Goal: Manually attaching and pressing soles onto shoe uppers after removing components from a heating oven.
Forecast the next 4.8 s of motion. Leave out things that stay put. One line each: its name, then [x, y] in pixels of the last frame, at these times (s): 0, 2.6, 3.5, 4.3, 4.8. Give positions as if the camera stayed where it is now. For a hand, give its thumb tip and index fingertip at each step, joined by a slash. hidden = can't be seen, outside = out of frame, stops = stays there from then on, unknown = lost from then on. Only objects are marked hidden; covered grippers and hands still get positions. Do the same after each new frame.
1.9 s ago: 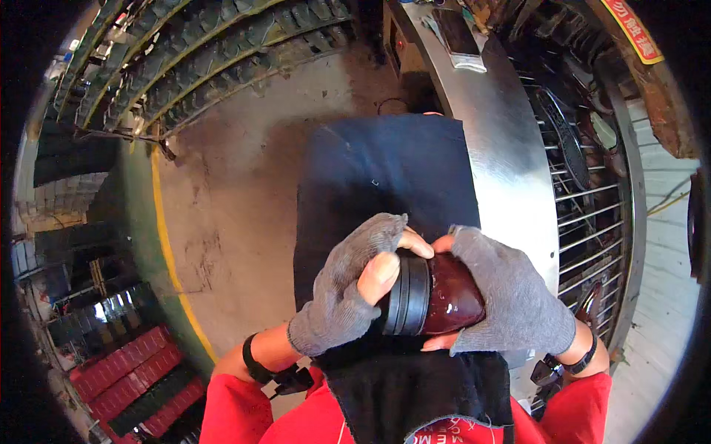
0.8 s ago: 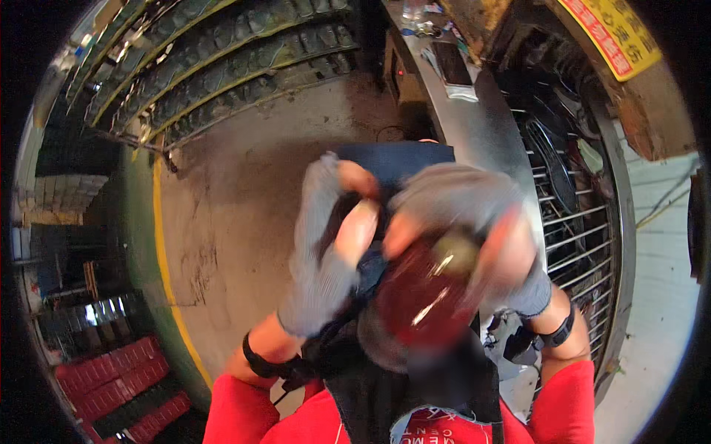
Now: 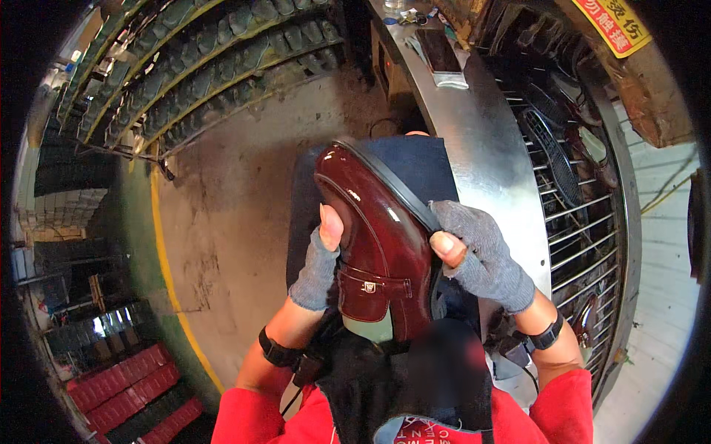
burgundy loafer with black sole: [380, 244] [373, 239] [566, 235] [598, 292] [598, 292]
black rubber sole: [552, 155] [552, 155] [552, 155] [573, 168] [402, 211]
left hand: [311, 206]/[373, 197] [388, 170]/[364, 122] [377, 212]/[391, 206] [403, 224]/[409, 209] [392, 227]/[398, 216]
right hand: [424, 249]/[432, 232] [421, 240]/[406, 224] [574, 260]/[568, 241] [561, 188]/[558, 203] [599, 172]/[583, 179]

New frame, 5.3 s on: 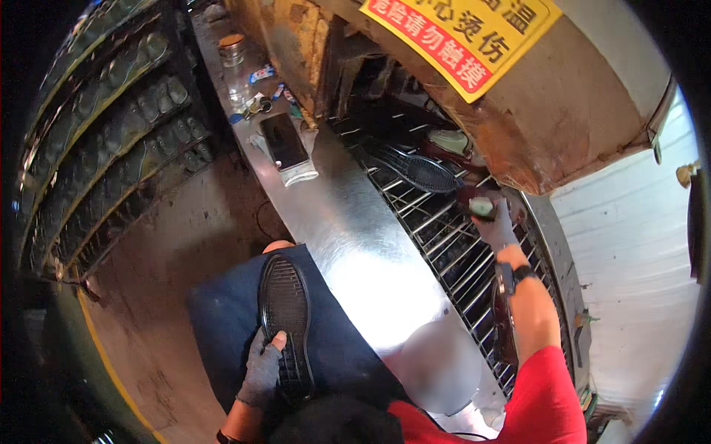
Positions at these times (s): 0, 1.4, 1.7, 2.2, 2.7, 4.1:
black rubber sole: [286, 322] [266, 336] [208, 295] [227, 342] [218, 358] [275, 349]
burgundy shoe upper on green last: [480, 203] [331, 324] [265, 356] [251, 380] [244, 403] [284, 376]
left hand: [277, 336]/[277, 324] [241, 280]/[245, 256] [167, 294]/[207, 260] [177, 304]/[233, 269] [273, 413]/[228, 320] [261, 355]/[269, 323]
right hand: [483, 202]/[478, 198] [374, 301]/[335, 305] [309, 322]/[278, 331] [308, 334]/[280, 333] [303, 364]/[275, 362] [309, 386]/[288, 324]

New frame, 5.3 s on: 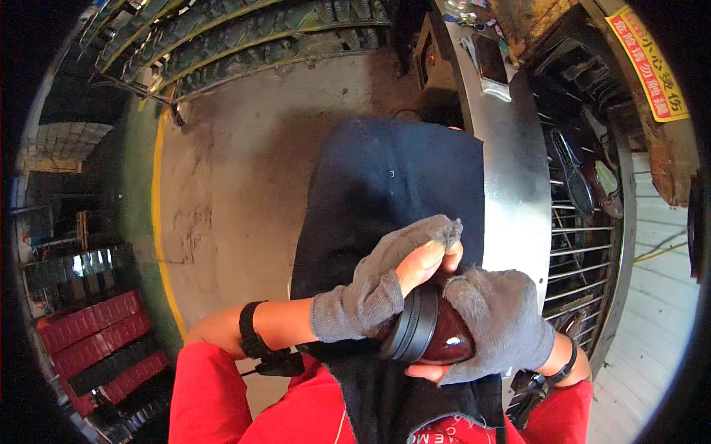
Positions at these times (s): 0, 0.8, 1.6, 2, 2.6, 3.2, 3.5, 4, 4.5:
black rubber sole: [411, 324] [442, 230] [468, 199] [391, 165] [397, 244] [389, 272] [399, 164] [545, 249] hidden
burgundy shoe upper on green last: [447, 333] [403, 219] [436, 236] [436, 237] [441, 246] [426, 222] [427, 174] [568, 255] [564, 342]
left hand: [434, 248]/[453, 247] [363, 146]/[423, 159] [359, 205]/[403, 168] [404, 225]/[368, 165] [470, 97]/[470, 148] [432, 161]/[419, 111] [396, 197]/[398, 177] [401, 188]/[413, 196] [409, 204]/[416, 203]
right hand: [421, 368]/[448, 294] [347, 375]/[356, 334] [423, 255]/[472, 165] [448, 249]/[453, 169] [479, 208]/[427, 199] [457, 227]/[435, 214] [455, 180]/[427, 171] [572, 275]/[562, 255] [555, 234]/[564, 228]

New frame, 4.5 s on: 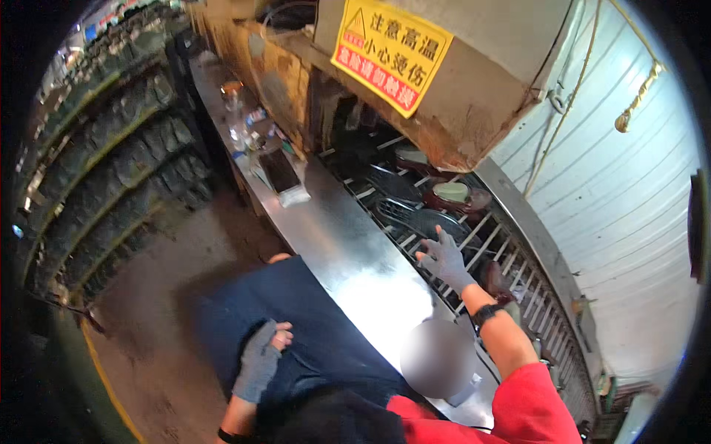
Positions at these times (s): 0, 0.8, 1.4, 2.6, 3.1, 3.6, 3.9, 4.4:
black rubber sole: [420, 220] [290, 335] [294, 329] [272, 315] [289, 312] [266, 326] [270, 327] [246, 338]
burgundy shoe upper on green last: [458, 198] [468, 199] [468, 235] [288, 343] [333, 312] [262, 343] [264, 345] [260, 365]
left hand: [283, 333]/[290, 327] [296, 338]/[302, 332] [295, 336]/[298, 331] [229, 282]/[260, 259] [230, 266]/[256, 247] [205, 283]/[245, 260] [206, 288]/[247, 263] [265, 367]/[232, 299]
right hand: [426, 259]/[432, 246] [430, 206]/[434, 181] [474, 258]/[470, 242] [320, 324]/[296, 331] [366, 284]/[326, 310] [313, 314]/[287, 325] [313, 314]/[289, 325] [303, 335]/[283, 352]

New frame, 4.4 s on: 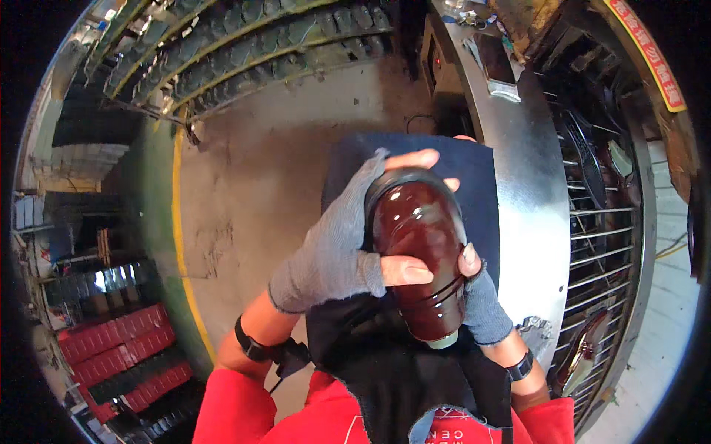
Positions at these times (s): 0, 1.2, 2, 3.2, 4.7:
black rubber sole: [374, 205] [430, 240] [447, 235] [411, 350] [472, 249]
burgundy shoe upper on green last: [422, 258] [502, 275] [478, 251] [453, 354] [424, 227]
left hand: [426, 264]/[422, 152] [439, 251]/[451, 184] [443, 229]/[450, 206] [398, 261]/[404, 272] [378, 160]/[431, 173]
right hand: [467, 241]/[418, 245] [504, 314]/[503, 240] [455, 290]/[477, 210] [424, 396]/[447, 320] [352, 381]/[381, 326]

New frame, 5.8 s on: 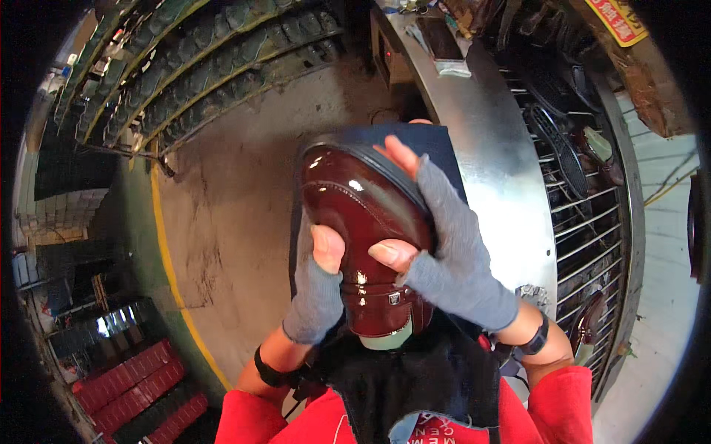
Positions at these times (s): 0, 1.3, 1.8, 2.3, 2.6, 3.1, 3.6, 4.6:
black rubber sole: [398, 178] [383, 268] [376, 186] [368, 164] [410, 162] [422, 232] [372, 183] hidden
burgundy shoe upper on green last: [369, 239] [430, 239] [413, 182] [405, 170] [351, 154] [358, 168] [429, 165] [602, 295]
left hand: [299, 225]/[357, 192] [371, 148]/[385, 131] [370, 191]/[363, 158] [380, 199]/[356, 163] [334, 169]/[378, 139] [304, 159]/[331, 126] [374, 222]/[356, 157] [362, 188]/[377, 185]
right hand: [382, 259]/[405, 146] [447, 279]/[419, 250] [421, 189]/[398, 181] [410, 189]/[411, 163] [459, 179]/[410, 152] [417, 174]/[416, 154] [467, 152]/[428, 142] [553, 214]/[563, 206]

